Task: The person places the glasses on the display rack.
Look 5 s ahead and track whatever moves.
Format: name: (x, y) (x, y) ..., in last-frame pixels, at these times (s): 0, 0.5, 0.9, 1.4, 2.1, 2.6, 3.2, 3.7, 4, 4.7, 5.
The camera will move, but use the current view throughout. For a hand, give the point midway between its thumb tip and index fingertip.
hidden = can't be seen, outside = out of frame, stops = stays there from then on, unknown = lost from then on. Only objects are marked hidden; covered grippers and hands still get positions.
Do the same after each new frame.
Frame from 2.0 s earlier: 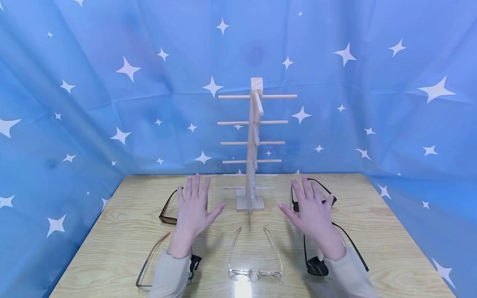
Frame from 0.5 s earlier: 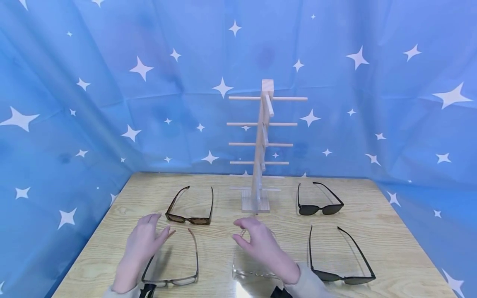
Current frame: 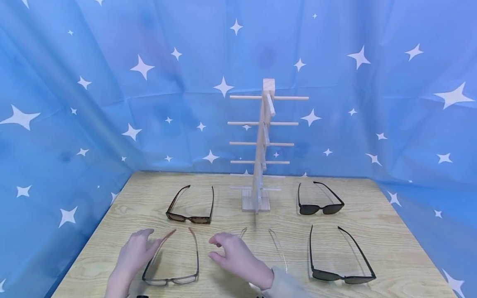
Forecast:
gray eyeglasses with orange temple tips: (171, 279) (171, 279) (171, 279) (170, 279) (171, 280) (174, 279) (188, 278) (213, 266) (225, 259) (248, 246) (255, 237)
left hand: (162, 237) (158, 248) (161, 251) (161, 246) (162, 250) (164, 249) (176, 242) (198, 231) (210, 223) (231, 210) (237, 203)
right hand: (215, 249) (204, 256) (203, 252) (202, 252) (202, 258) (204, 256) (218, 248) (241, 237) (254, 232) (279, 221) (286, 213)

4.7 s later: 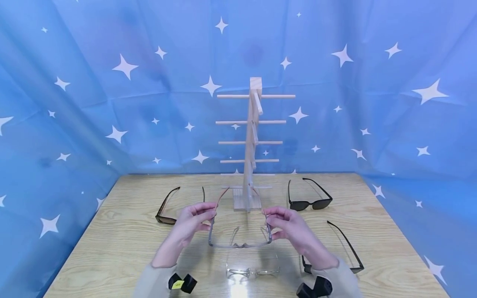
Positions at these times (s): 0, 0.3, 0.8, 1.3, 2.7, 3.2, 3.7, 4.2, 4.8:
gray eyeglasses with orange temple tips: (240, 245) (247, 236) (251, 217) (250, 201) (249, 196) stops
left hand: (222, 210) (228, 203) (232, 190) (233, 178) (233, 175) (233, 175) (233, 175) (226, 180) (212, 190)
right hand: (270, 218) (276, 210) (278, 192) (277, 180) (277, 179) (277, 179) (279, 180) (284, 190) (277, 205)

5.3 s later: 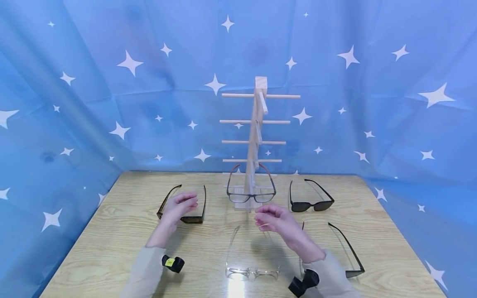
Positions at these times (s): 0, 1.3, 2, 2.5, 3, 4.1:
left hand: (201, 198) (167, 204) (163, 202) (168, 202) (168, 204) (165, 205)
right hand: (262, 215) (213, 220) (209, 211) stops

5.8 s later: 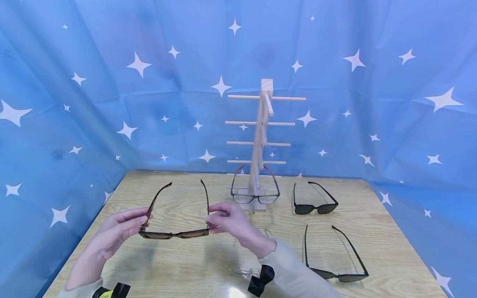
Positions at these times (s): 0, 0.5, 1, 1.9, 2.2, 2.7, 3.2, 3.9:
brown tortoiseshell sunglasses: (174, 234) (193, 232) (218, 227) (250, 212) (254, 203) (255, 187) (257, 183) (257, 182)
left hand: (151, 216) (169, 211) (195, 204) (227, 190) (232, 183) (234, 172) (236, 168) (237, 169)
right hand: (213, 214) (232, 213) (258, 209) (290, 197) (292, 188) (289, 173) stops

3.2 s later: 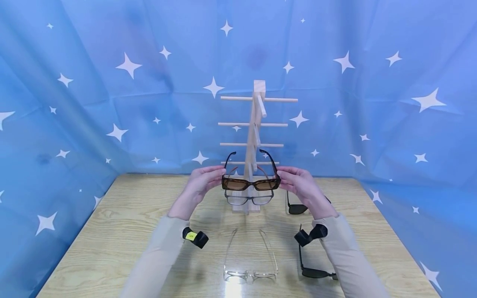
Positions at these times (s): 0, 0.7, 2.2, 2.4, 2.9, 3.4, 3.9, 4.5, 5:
left hand: (230, 170) (231, 171) (224, 180) (223, 184) (221, 200) (220, 216) (225, 236) (231, 249) (233, 252)
right hand: (283, 171) (283, 171) (289, 179) (289, 184) (287, 205) (284, 225) (280, 238) (279, 249) (276, 255)

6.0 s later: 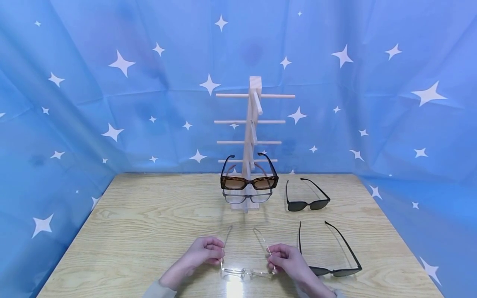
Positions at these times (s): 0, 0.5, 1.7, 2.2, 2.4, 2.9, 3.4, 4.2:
clear-framed eyeglasses: (247, 272) (245, 271) (255, 249) (257, 230) (257, 222) (255, 201) (254, 180) (251, 166)
left hand: (230, 252) (225, 249) (226, 224) (228, 206) (228, 200) (228, 181) (229, 160) (228, 147)
right hand: (274, 255) (273, 255) (291, 225) (294, 205) (295, 198) (292, 180) (290, 160) (285, 147)

